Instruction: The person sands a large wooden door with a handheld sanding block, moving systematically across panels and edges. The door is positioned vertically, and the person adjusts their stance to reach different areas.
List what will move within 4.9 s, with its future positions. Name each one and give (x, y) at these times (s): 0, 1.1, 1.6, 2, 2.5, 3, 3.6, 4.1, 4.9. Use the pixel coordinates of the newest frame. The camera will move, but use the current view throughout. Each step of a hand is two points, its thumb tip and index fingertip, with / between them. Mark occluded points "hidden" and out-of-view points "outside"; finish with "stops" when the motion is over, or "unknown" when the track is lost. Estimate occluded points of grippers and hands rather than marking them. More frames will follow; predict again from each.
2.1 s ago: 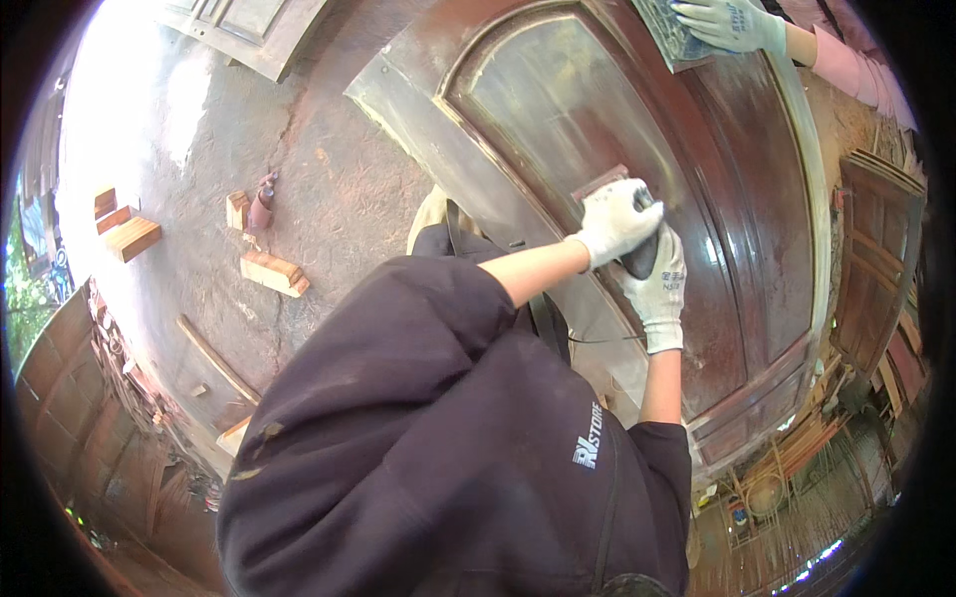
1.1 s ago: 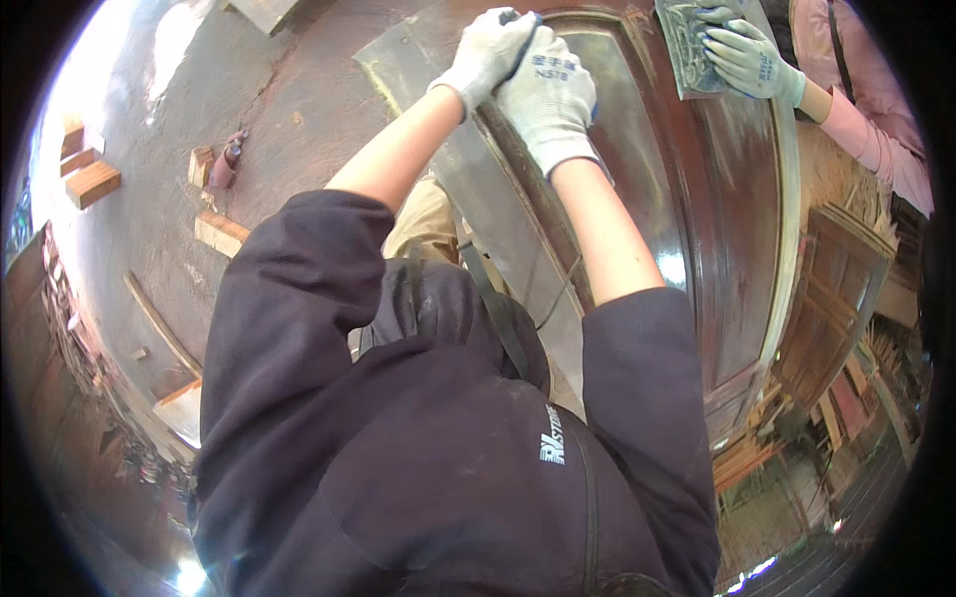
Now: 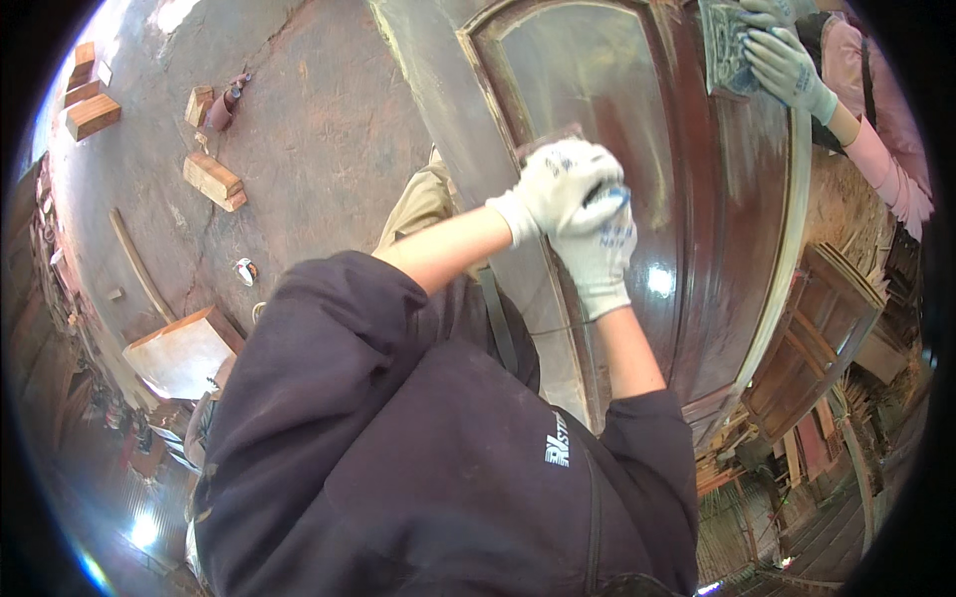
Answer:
grey corded electric sander: (580, 191) (602, 324) (613, 129) (614, 183) (603, 113) (588, 169) (630, 212) (622, 77) (607, 284)
left hand: (611, 203)/(614, 183) (630, 345)/(638, 332) (645, 98)/(640, 86) (653, 166)/(642, 153) (640, 72)/(633, 68) (621, 132)/(611, 128) (669, 190)/(655, 182) (652, 18)/(636, 26) (642, 276)/(632, 265)
right hand: (566, 197)/(589, 181) (590, 336)/(621, 322) (576, 131)/(632, 96) (591, 227)/(630, 204) (586, 174)/(615, 173) (560, 206)/(602, 176) (609, 262)/(649, 223) (613, 117)/(647, 84) (591, 311)/(624, 280)

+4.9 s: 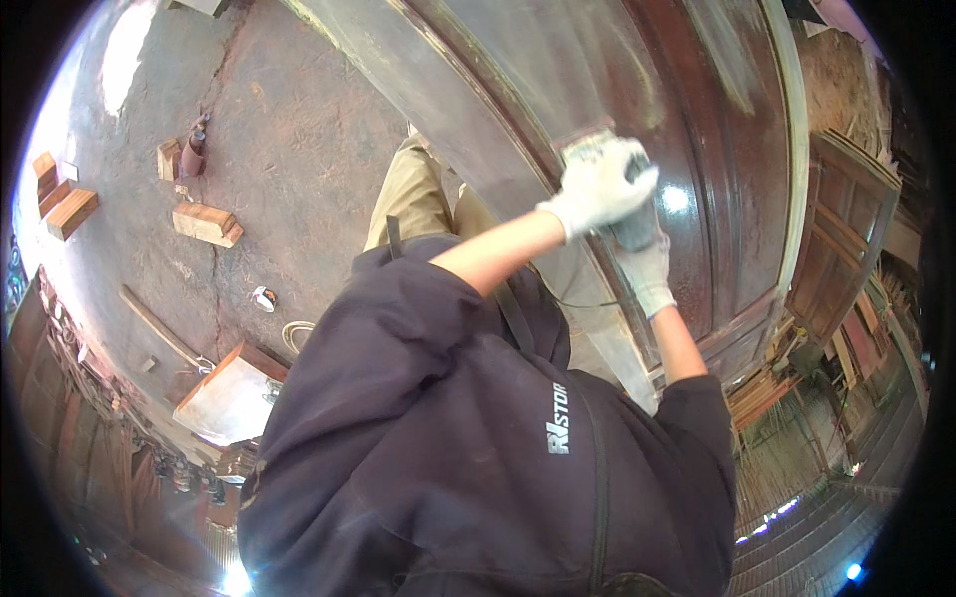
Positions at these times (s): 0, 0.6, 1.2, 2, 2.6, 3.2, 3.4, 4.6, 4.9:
grey corded electric sander: (620, 199) (499, 35) (644, 245) (581, 10) (647, 230) outside outside (686, 119) outside
left hand: (654, 178)/(640, 170) outside (681, 237)/(672, 228) outside (682, 211)/(670, 206) outside outside (719, 81)/(699, 79) outside
right hand: (612, 234)/(638, 192) (513, 39)/(537, 12) (625, 272)/(649, 246) (595, 9)/outside (636, 256)/(660, 226) outside outside (684, 158)/(698, 124) (637, 17)/(645, 4)

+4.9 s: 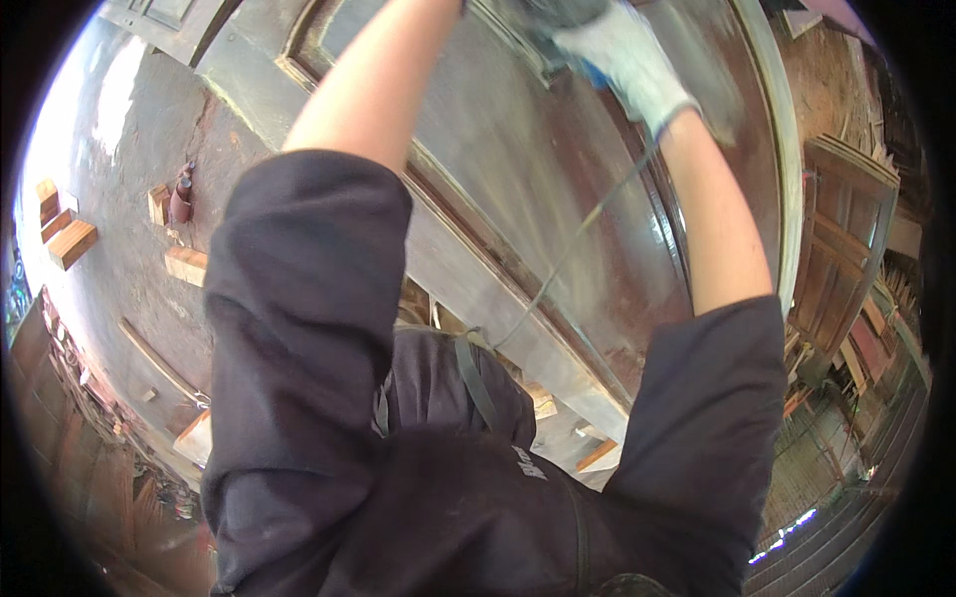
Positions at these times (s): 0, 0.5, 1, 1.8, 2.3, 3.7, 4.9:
grey corded electric sander: (550, 18) (653, 188) (643, 307) (542, 62) (646, 288) (618, 239) (419, 135)
left hand: outside (690, 136)/(668, 120) (676, 293)/(666, 283) outside (687, 265)/(675, 254) (653, 202)/(640, 193) (425, 64)/(418, 58)
right hand: (564, 42)/(579, 24) (648, 227)/(664, 198) (631, 333)/(655, 304) (562, 64)/(584, 36) (636, 311)/(662, 283) (606, 272)/(642, 235) (444, 194)/(474, 149)

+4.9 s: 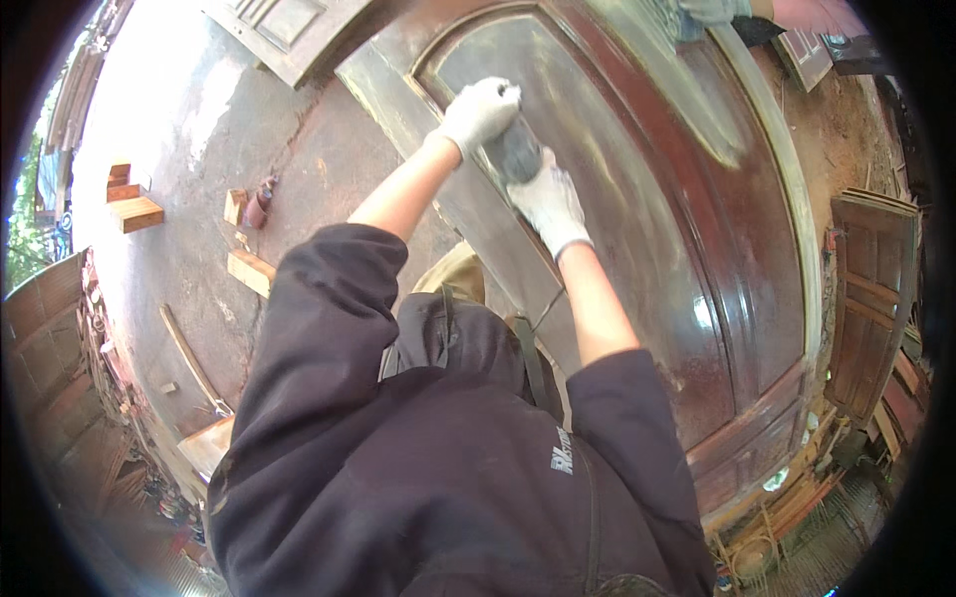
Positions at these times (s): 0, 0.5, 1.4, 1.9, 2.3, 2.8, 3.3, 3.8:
grey corded electric sander: (506, 142) (605, 270) (525, 128) (501, 59) (534, 100) (571, 79) (565, 69) (514, 110)
left hand: (516, 92)/(509, 92) (637, 265)/(624, 249) (538, 79)/(539, 77) (533, 18)/(532, 20) (567, 53)/(563, 56) (580, 26)/(572, 30) (574, 15)/(557, 29) (508, 61)/(502, 64)
right hand: (520, 183)/(542, 159) (598, 303)/(619, 278) (524, 162)/(556, 130) (471, 83)/(507, 79) (514, 130)/(546, 124) (572, 110)/(597, 85) (579, 97)/(595, 69) (530, 147)/(551, 114)

